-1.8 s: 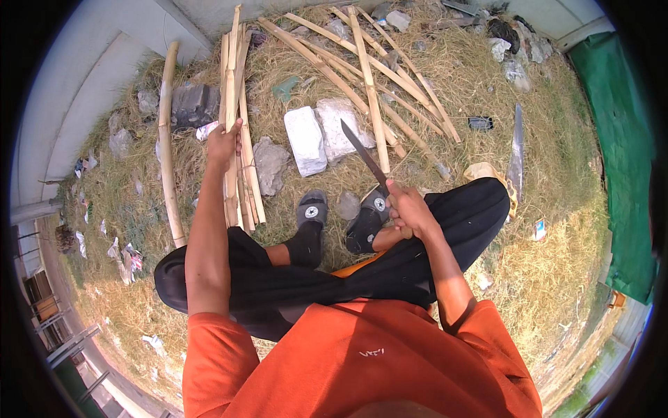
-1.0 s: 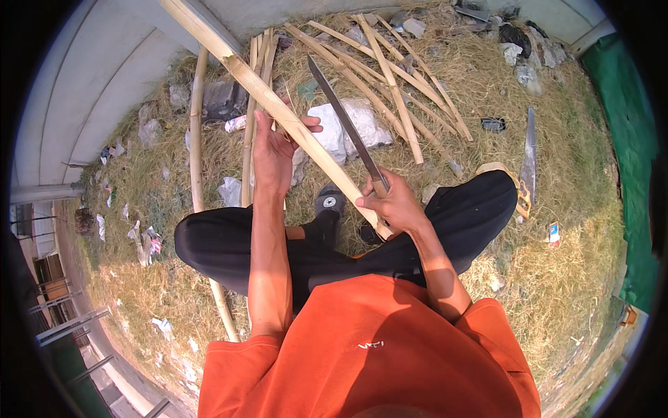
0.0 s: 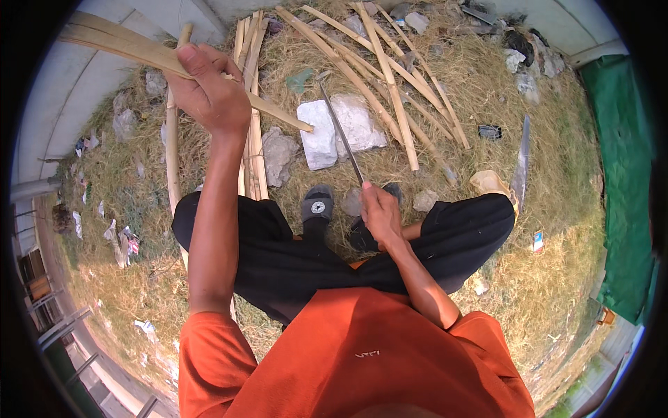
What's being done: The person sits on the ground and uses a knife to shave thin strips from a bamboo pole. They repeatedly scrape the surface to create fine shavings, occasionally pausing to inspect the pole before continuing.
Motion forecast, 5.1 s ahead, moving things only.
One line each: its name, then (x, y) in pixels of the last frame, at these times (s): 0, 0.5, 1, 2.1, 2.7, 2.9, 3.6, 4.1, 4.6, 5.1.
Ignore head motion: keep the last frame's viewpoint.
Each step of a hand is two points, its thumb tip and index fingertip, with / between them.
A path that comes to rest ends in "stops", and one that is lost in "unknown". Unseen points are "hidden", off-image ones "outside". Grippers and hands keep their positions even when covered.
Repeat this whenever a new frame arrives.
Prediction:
long dark knife with wooden handle: (348, 148) (332, 165) (321, 165) (346, 135) (327, 165) (338, 153) (335, 156) (321, 162) (333, 132) (332, 152)
split bamboo strip: (198, 71) (204, 77) (227, 77) (192, 105) (267, 71) (280, 68) (269, 59) (270, 57) (258, 65) (245, 59)
left hand: (179, 47)/(204, 71) (179, 46)/(195, 50) (216, 28)/(216, 46) (88, 89)/(120, 83) (261, 12)/(265, 24) (275, 9)/(274, 22) outside/(260, 17) outside/(264, 11) outside/(251, 15) outside/(227, 14)
right hand: (366, 185)/(362, 204) (350, 183)/(348, 205) (338, 182)/(343, 207) (358, 166)/(346, 184) (347, 187)/(351, 204) (354, 180)/(354, 202) (354, 185)/(352, 208) (337, 184)/(338, 208) (332, 175)/(331, 190) (342, 179)/(340, 200)

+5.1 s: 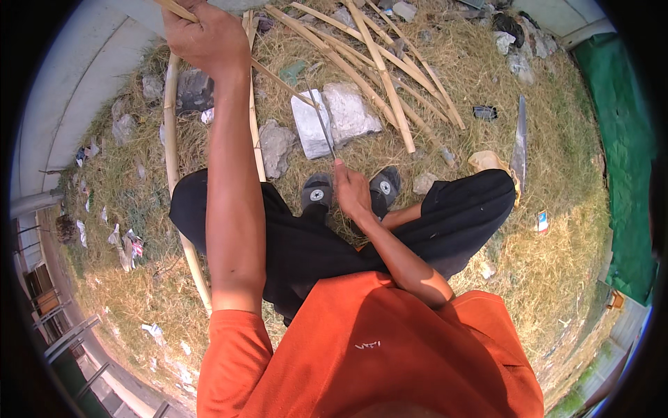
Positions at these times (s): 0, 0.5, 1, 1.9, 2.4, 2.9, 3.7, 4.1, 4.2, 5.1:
long dark knife with wooden handle: (326, 136) (323, 139) (331, 119) (329, 140) (323, 142) (366, 96) (334, 124) (340, 101) (329, 136) (341, 141)
split bamboo strip: (232, 44) (266, 42) (260, 48) (253, 51) (249, 49) (244, 51) (240, 51) (247, 59) stops
left hand: outside/(214, 6) outside/(250, 4) outside/(251, 6) outside/(236, 9) outside/(237, 10) outside/(227, 14) outside/(222, 9) outside/(228, 2) outside outside/(226, 4)
right hand: (337, 161)/(337, 183) (340, 160)/(341, 181) (344, 153)/(343, 173) (345, 149)/(341, 177) (335, 158)/(348, 177) (363, 137)/(354, 160) (339, 158)/(341, 174) (331, 161)/(344, 172) (341, 173)/(355, 178) (346, 178)/(355, 182)

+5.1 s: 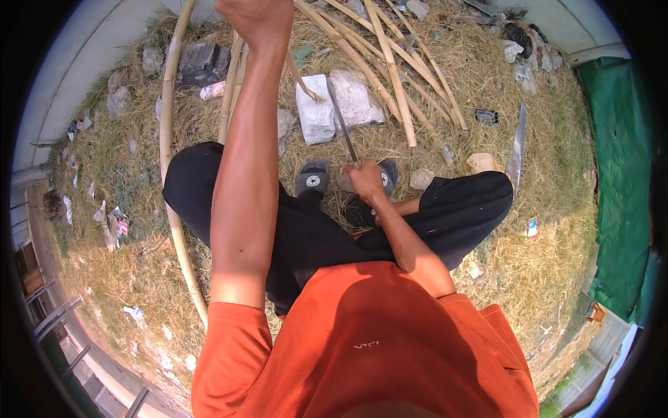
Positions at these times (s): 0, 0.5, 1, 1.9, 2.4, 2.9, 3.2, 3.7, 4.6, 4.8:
long dark knife with wooden handle: (343, 129) (333, 132) (329, 132) (326, 118) (325, 139) (333, 130) (328, 136) (321, 131) (348, 104) (327, 135)
split bamboo strip: (271, 29) (272, 32) (279, 36) (275, 31) (264, 31) (270, 32) (265, 34) (267, 29) (251, 45) (262, 34)
right hand: (346, 166)/(353, 171) (341, 166)/(349, 166) (341, 150)/(336, 174) (339, 140)/(338, 166) (341, 149)/(340, 180) (341, 156)/(347, 174) (346, 149)/(342, 176) (337, 155)/(346, 172) (360, 140)/(354, 170) (344, 156)/(351, 173)

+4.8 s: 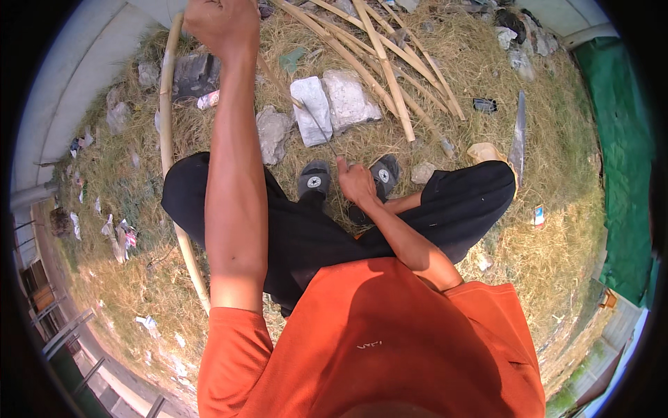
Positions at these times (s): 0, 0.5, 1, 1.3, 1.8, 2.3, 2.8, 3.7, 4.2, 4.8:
long dark knife with wooden handle: (325, 136) (323, 139) (410, 111) (426, 85) (458, 96) (555, 74) outside (336, 110) (336, 81) (468, 94)
split bamboo strip: (245, 44) (235, 48) (213, 74) (239, 87) (251, 81) (358, 53) outside (209, 18) (210, 14) (235, 12)
left hand: outside outside (104, 46)/(124, 54) (74, 106)/(86, 118) (87, 89)/(98, 104) (236, 56)/(223, 81) unknown
right hand: (343, 156)/(351, 172) (338, 155)/(347, 170) (382, 125)/(376, 142) (417, 115)/(385, 111) (430, 97)/(415, 104) (524, 74)/(505, 79) (529, 1)/outside (352, 137)/(352, 161) (374, 143)/(346, 180) (485, 167)/(408, 190)

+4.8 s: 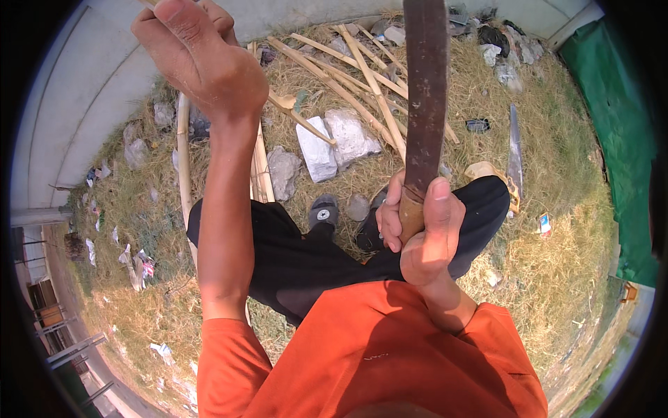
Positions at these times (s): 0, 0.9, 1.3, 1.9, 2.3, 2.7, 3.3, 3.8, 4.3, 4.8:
long dark knife with wooden handle: (425, 120) (377, 116) (396, 113) (412, 118) (385, 156) (327, 166) (334, 172) (354, 178) (322, 172) (323, 157)
split bamboo strip: (250, 82) (262, 74) (256, 81) (247, 90) (234, 95) (238, 86) (216, 89) (207, 97) (211, 101) (215, 104)
left hand: (160, 6)/(194, 3) outside/(211, 25) (145, 14)/(197, 41) (134, 35)/(193, 51) (117, 50)/(180, 55) (116, 48)/(184, 52) (148, 46)/(189, 66) (186, 39)/(188, 72) (189, 50)/(182, 77) (198, 71)/(191, 91)
right hand: (443, 175)/(389, 203) (408, 194)/(382, 227) (415, 180)/(387, 219) (413, 203)/(383, 227) (410, 199)/(398, 224) (369, 212)/(368, 240) (372, 205)/(377, 233) (377, 206)/(386, 226) (357, 203)/(359, 227) (364, 200)/(365, 230)

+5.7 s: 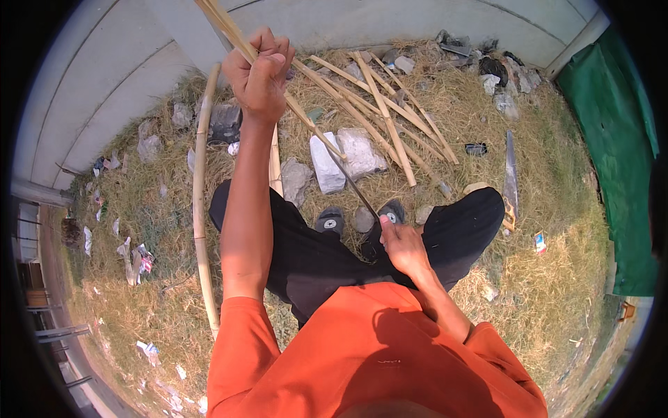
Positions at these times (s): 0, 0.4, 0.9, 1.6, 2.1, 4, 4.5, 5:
long dark knife with wooden handle: (361, 195) (378, 204) (346, 176) (391, 152) (387, 150) (379, 139) (353, 155) (340, 177)
split bamboo strip: (280, 89) (273, 90) (271, 88) (277, 88) (261, 87) hidden hidden (259, 97)
left hand: (277, 54)/(257, 68) (265, 58)/(248, 69) (262, 54)/(246, 69) (268, 54)/(250, 68) (227, 40)/(213, 58) unknown
right hand: (383, 219)/(387, 242) (414, 226)/(418, 253) (376, 215)/(377, 236) (390, 218)/(378, 233) (398, 180)/(391, 203) (372, 174)/(365, 190) (355, 184)/(355, 203) (357, 189)/(363, 206)

